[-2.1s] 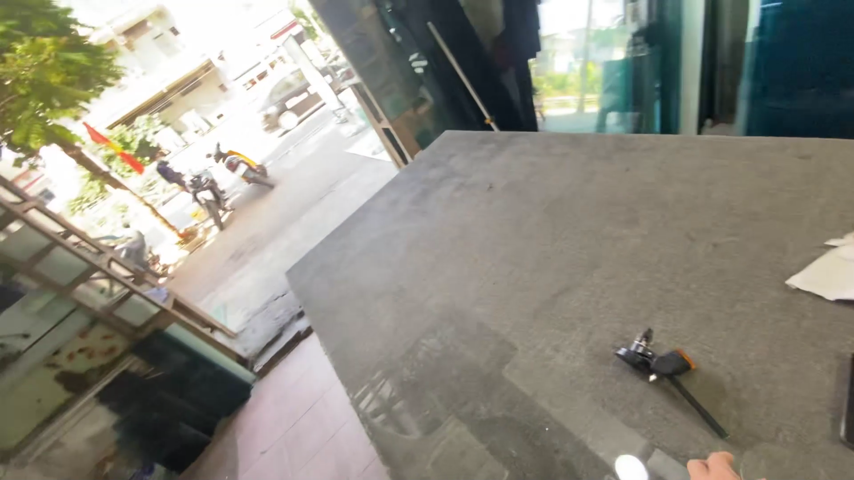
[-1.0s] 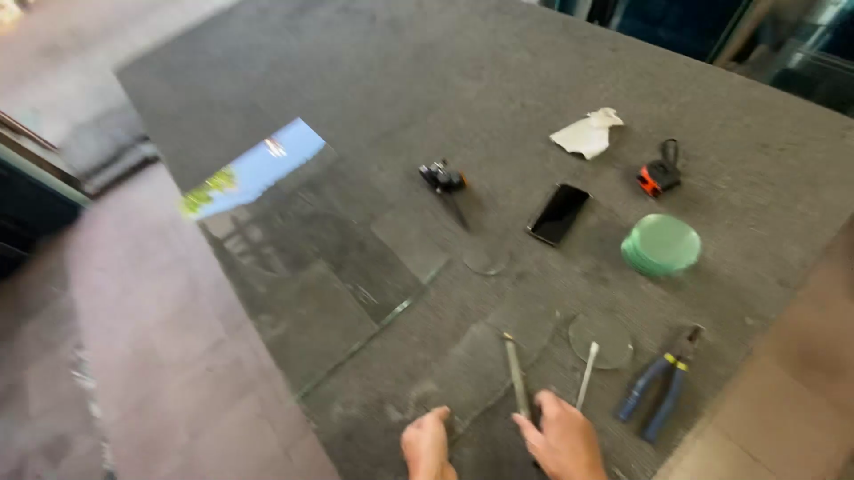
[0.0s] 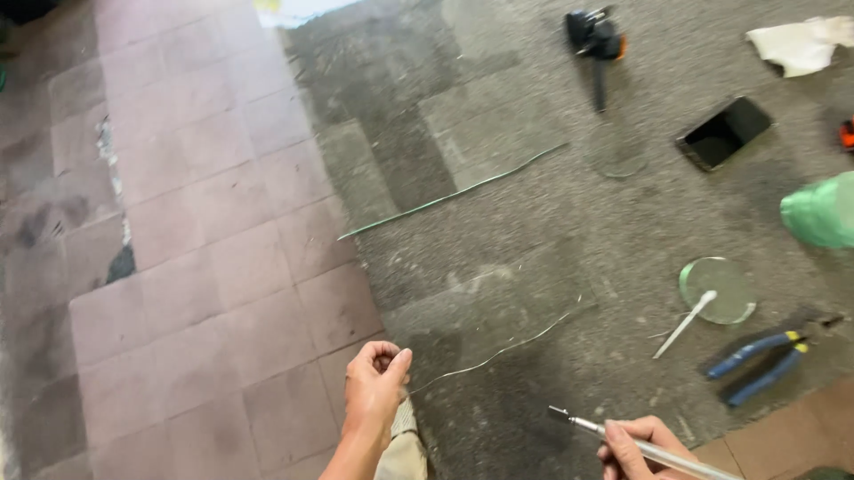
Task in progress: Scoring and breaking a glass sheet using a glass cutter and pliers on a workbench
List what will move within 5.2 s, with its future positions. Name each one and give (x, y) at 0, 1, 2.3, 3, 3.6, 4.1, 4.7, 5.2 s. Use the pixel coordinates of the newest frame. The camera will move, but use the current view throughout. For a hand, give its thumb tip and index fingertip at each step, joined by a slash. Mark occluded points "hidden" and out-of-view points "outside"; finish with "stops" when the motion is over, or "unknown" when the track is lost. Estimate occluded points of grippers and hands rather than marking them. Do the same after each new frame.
metal glass cutter with brass end: (647, 449) (481, 412) (477, 450) (437, 358) (436, 371) (461, 372) (494, 383) (432, 375)
wavy-edged clear glass strip: (487, 317) (492, 334) (487, 335) (479, 345) (479, 343) (474, 347) (503, 342) (490, 340)
small rounded clear glass piece: hidden hidden hidden hidden hidden hidden (370, 381) (328, 389)
left hand: (408, 349)/(404, 354) (400, 372)/(397, 378) (394, 374)/(395, 376) (390, 374)/(391, 379) (387, 372)/(387, 379) (384, 374)/(388, 378) (365, 385)/(371, 386) (314, 396)/(322, 394)
right hand: (609, 419)/(604, 438) (447, 391)/(450, 390) (452, 422)/(466, 438) (406, 341)/(417, 356) (409, 348)/(421, 368) (434, 354)/(434, 362) (517, 384)/(487, 321) (410, 383)/(442, 376)

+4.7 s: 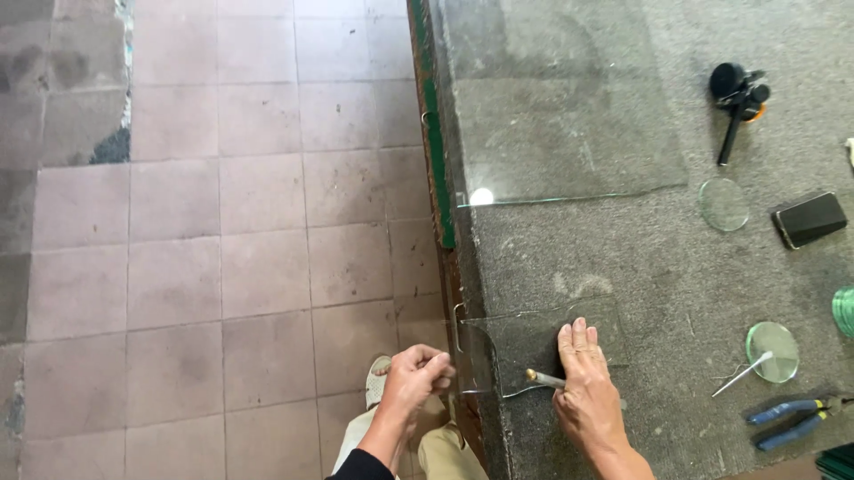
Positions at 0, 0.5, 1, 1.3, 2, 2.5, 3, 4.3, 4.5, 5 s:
metal glass cutter with brass end: (558, 384) (517, 365) (611, 302) (730, 361) outside outside outside outside outside outside
wavy-edged clear glass strip: (550, 347) (553, 343) (624, 308) (648, 309) stops
small rounded clear glass piece: (447, 355) (421, 354) (484, 365) (545, 382) (559, 391) (547, 386) (548, 386) outside outside outside
left hand: (442, 358)/(446, 360) (407, 358)/(412, 357) (480, 382)/(477, 375) (538, 394)/(538, 385) (508, 366)/(495, 358) (544, 385)/(545, 349) (546, 389)/(541, 353) outside outside outside
right hand: (578, 390)/(566, 327) (496, 367)/(524, 367) (571, 324)/(614, 329) (704, 360)/(697, 386) outside (583, 463)/(579, 479) (576, 465)/outside outside outside outside

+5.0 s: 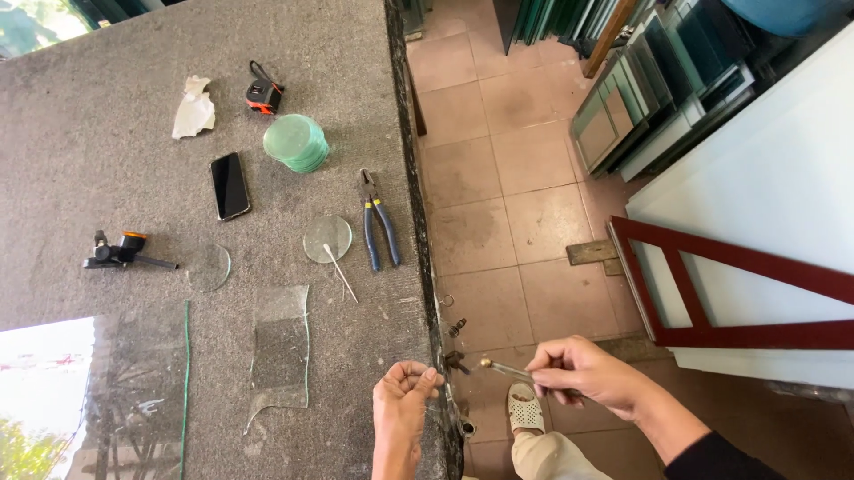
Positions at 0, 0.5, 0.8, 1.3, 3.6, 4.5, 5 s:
metal glass cutter with brass end: (528, 377) (504, 352) (508, 359) (511, 346) hidden (288, 346) (366, 401)
wavy-edged clear glass strip: (280, 349) (280, 349) (280, 349) (280, 349) (280, 349) (276, 442) outside
small rounded clear glass piece: (448, 365) (442, 365) (444, 374) (438, 367) (205, 273) stops
left hand: (437, 372)/(433, 369) (443, 376)/(440, 377) (441, 379)/(439, 378) (423, 373)/(419, 372) (250, 383)/(251, 378) (288, 470)/(289, 471) outside
right hand: (530, 378)/(538, 387) (505, 357)/(514, 365) (505, 358)/(513, 367) (516, 359)/(519, 369) unknown

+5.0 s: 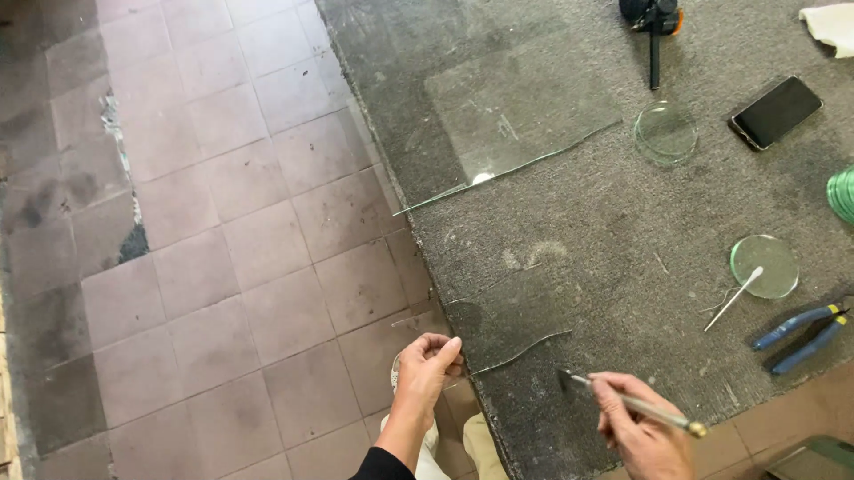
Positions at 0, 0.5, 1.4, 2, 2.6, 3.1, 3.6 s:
metal glass cutter with brass end: (634, 403) (561, 376) (542, 381) (553, 415) (520, 334) (511, 335) (559, 345)
wavy-edged clear glass strip: (491, 324) (496, 324) (486, 326) (482, 328) (475, 339) (468, 341) (478, 338)
right hand: (602, 391)/(590, 385) (527, 362)/(528, 364) (512, 361)/(523, 376) (525, 388)/(546, 406) (489, 319)/(503, 335) (486, 320)/(501, 338) (543, 334)/(521, 304)

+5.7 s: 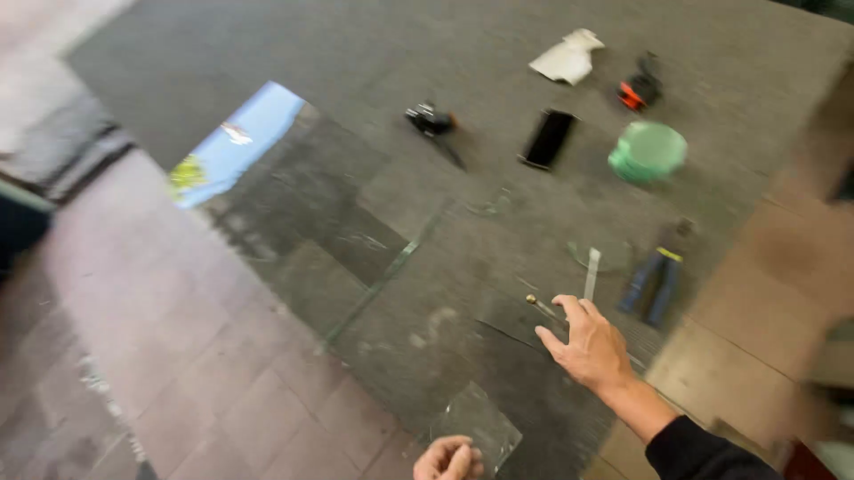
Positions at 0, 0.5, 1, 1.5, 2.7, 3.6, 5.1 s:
metal glass cutter with brass end: (550, 313) outside outside outside outside outside outside
wavy-edged clear glass strip: (523, 317) (513, 303) stops
small clear glass piece with scored circle: (474, 429) (550, 424) (528, 427) (530, 424) (521, 416) (528, 411) (667, 460)
left hand: (465, 447)/(472, 443) (536, 428)/(525, 453) (551, 419)/(525, 369) (520, 406)/(514, 405) (482, 387)/(474, 387) (512, 403)/(487, 379) (657, 465)/(652, 462)
right hand: (541, 332)/(556, 307) outside outside outside (548, 468)/outside outside outside

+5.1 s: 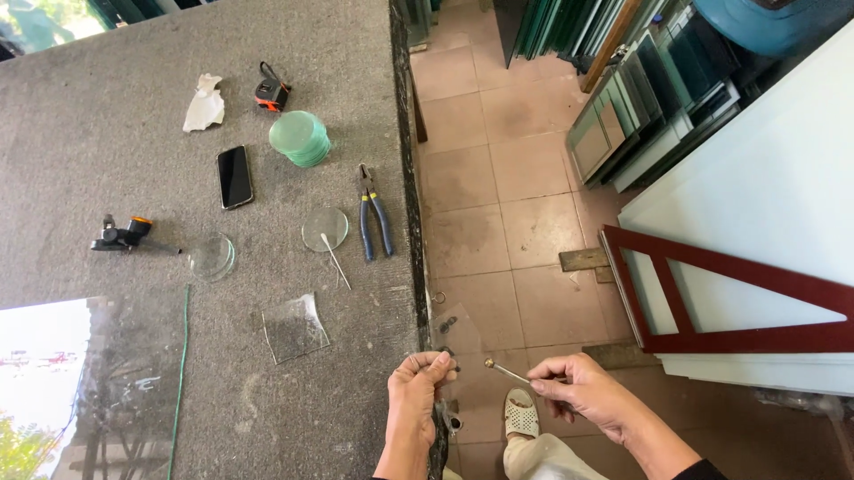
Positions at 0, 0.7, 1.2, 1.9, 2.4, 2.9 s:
metal glass cutter with brass end: (531, 383) (540, 369) (540, 349) (536, 340) (537, 358) (530, 344)
small clear glass piece with scored circle: (451, 347) (467, 335) (462, 329) (462, 328) (464, 328) (441, 333)
left hand: (448, 356)/(443, 357) (457, 341)/(453, 341) (454, 332)/(451, 330) (460, 334)/(457, 333) (460, 336)/(453, 332) (443, 343)/(428, 343)
right hand: (529, 387)/(529, 392) (536, 371)/(535, 377) (542, 354)/(535, 359) (539, 350)/(537, 357) (510, 368)/(524, 379) (531, 348)/(524, 365)

